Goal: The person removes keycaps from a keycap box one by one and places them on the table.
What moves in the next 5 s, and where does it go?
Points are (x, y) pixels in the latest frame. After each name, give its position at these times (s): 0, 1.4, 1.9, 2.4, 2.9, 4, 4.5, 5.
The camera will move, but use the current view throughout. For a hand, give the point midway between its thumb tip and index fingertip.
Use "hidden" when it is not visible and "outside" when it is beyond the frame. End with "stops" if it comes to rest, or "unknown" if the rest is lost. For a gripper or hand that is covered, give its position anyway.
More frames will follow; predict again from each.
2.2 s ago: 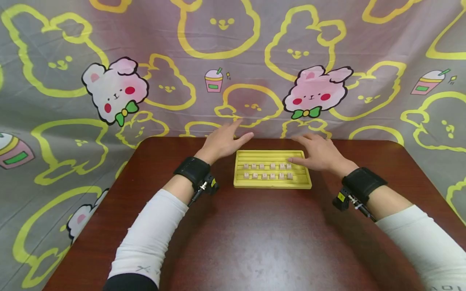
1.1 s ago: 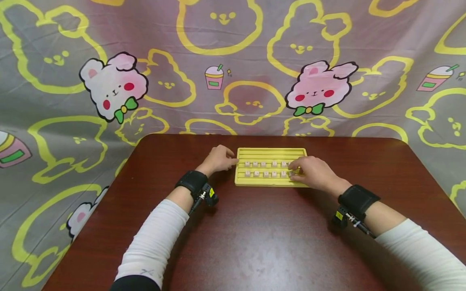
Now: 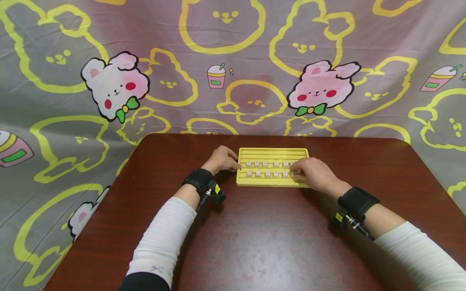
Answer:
small pale pink keycap: (293, 174) (264, 186) (248, 193) (239, 194) (234, 195) stops
right hand: (279, 174) (252, 185) (236, 191) (227, 192) (222, 193) (220, 195) (219, 195) (226, 191)

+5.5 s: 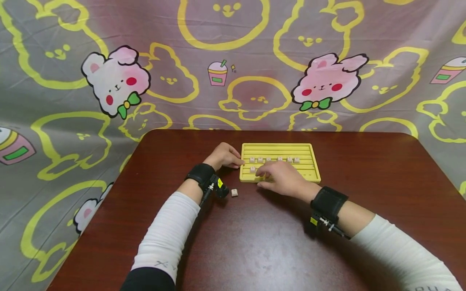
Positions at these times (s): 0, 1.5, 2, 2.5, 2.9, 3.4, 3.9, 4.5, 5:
small pale pink keycap: hidden (289, 170) (288, 170) (288, 170) (288, 170) (288, 171) (286, 171) (282, 170) (276, 173)
right hand: (246, 179) (273, 170) (272, 172) (273, 172) (273, 171) (273, 172) (272, 170) (269, 170) (263, 173)

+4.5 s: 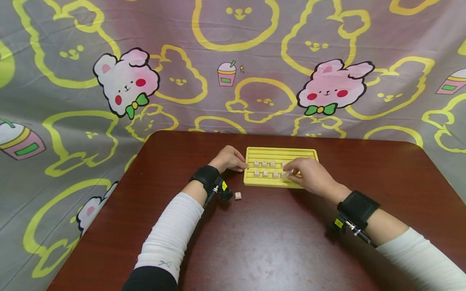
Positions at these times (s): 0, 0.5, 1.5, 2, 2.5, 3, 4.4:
small pale pink keycap: (287, 174) (281, 176) (265, 186) (258, 189) (252, 194) stops
right hand: (273, 173) (267, 176) (251, 183) (245, 189) (238, 192) (236, 194) (234, 194)

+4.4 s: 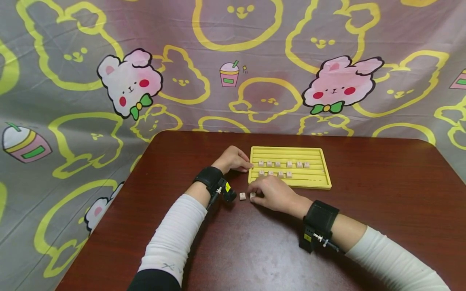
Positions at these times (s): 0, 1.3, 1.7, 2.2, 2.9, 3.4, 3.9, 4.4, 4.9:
right hand: (238, 195) (267, 178) (272, 175) (275, 174) (274, 175) (274, 175) (276, 172) (276, 173) (271, 177)

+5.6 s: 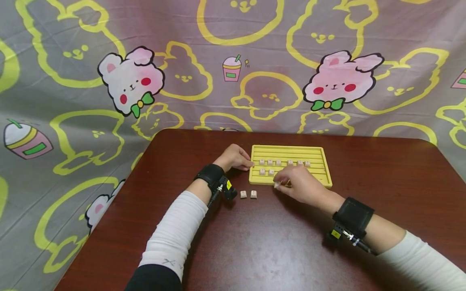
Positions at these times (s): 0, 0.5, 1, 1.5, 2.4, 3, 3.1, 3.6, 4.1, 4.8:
small pale pink keycap: (277, 186) (271, 190) (267, 192) stops
right hand: (263, 183) (258, 189) (254, 192) (252, 194) (251, 192) (251, 191) (252, 191) (261, 178) (264, 173) (267, 171)

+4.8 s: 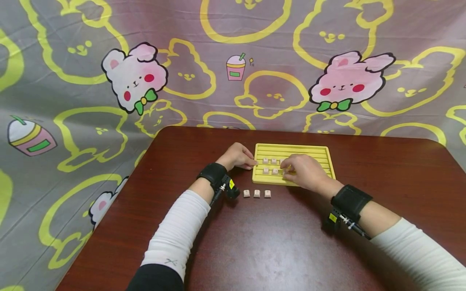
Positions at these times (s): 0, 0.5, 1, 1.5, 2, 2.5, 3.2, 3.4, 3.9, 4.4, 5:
small pale pink keycap: (284, 171) (284, 172) (284, 172) (284, 172) (286, 172) (285, 174) (283, 180) (280, 182) (283, 189) (282, 192) (280, 193)
right hand: (270, 172) (269, 173) (269, 172) (269, 172) (271, 173) (269, 175) (269, 179) (268, 181) (269, 188) (267, 191) (265, 192)

